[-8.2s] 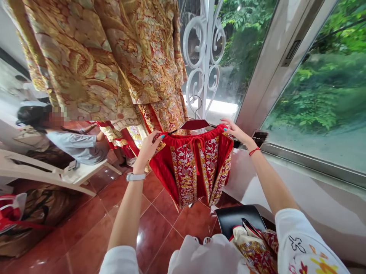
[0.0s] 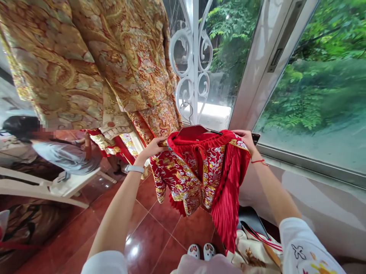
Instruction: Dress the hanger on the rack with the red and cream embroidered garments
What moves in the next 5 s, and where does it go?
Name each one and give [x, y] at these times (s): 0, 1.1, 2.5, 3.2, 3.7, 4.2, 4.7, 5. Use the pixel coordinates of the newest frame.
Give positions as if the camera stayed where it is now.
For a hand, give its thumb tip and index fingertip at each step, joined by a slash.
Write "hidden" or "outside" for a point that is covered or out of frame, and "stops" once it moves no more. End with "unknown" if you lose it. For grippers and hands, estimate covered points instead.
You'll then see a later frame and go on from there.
red and gold embroidered jacket: [186, 174] [191, 175] [188, 168] [192, 165] [191, 151] [191, 158] [192, 167] [191, 170]
left hand: [173, 149]/[174, 139] [162, 153]/[160, 140] [183, 177]/[177, 164] [182, 188]/[175, 182] [182, 197]/[179, 198] [188, 209]/[186, 210] [200, 235]/[199, 230] [199, 240]/[199, 234]

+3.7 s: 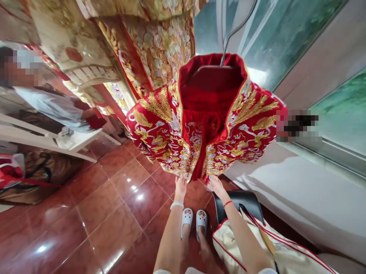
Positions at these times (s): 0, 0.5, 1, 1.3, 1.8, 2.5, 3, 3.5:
red and gold embroidered jacket: [203, 126] [201, 135] [202, 146] [201, 151] [200, 148] stops
left hand: [184, 176]/[181, 176] [189, 190]/[187, 191] [201, 225]/[200, 218] [200, 232]/[200, 224] [202, 228]/[204, 219] [203, 228]/[202, 215] [201, 226]/[197, 223] [201, 228]/[197, 220]
right hand: [210, 179]/[211, 177] [212, 181]/[212, 180] [211, 220]/[212, 219] [208, 237]/[208, 230] [205, 228]/[206, 223] [203, 225]/[205, 219] [203, 224]/[203, 219] [205, 218]/[205, 212]

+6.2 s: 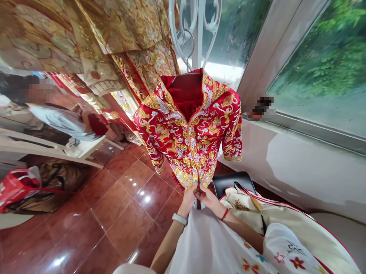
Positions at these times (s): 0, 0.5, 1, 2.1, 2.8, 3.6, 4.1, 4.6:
left hand: [198, 184]/[197, 181] [196, 185]/[195, 181] [197, 183]/[197, 180] [196, 183]/[196, 180] [197, 183]/[198, 181] [198, 184]/[196, 181] [195, 183]/[188, 177] [198, 185]/[194, 180]

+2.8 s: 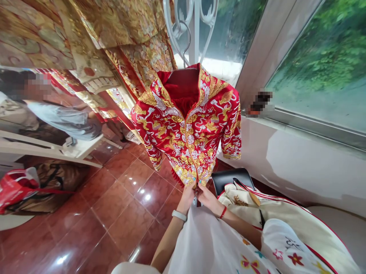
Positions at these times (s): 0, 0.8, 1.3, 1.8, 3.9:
left hand: [196, 180]/[197, 178] [197, 181]/[196, 178] [194, 181]/[187, 174] [197, 182]/[193, 177] [199, 178]/[195, 173]

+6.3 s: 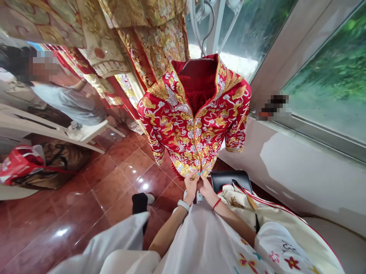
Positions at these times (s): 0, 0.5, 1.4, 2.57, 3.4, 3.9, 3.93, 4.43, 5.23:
left hand: [200, 175]/[197, 172] [196, 175]/[193, 172] [194, 178]/[192, 174] [194, 170]/[195, 170] [200, 151]/[200, 153] unknown

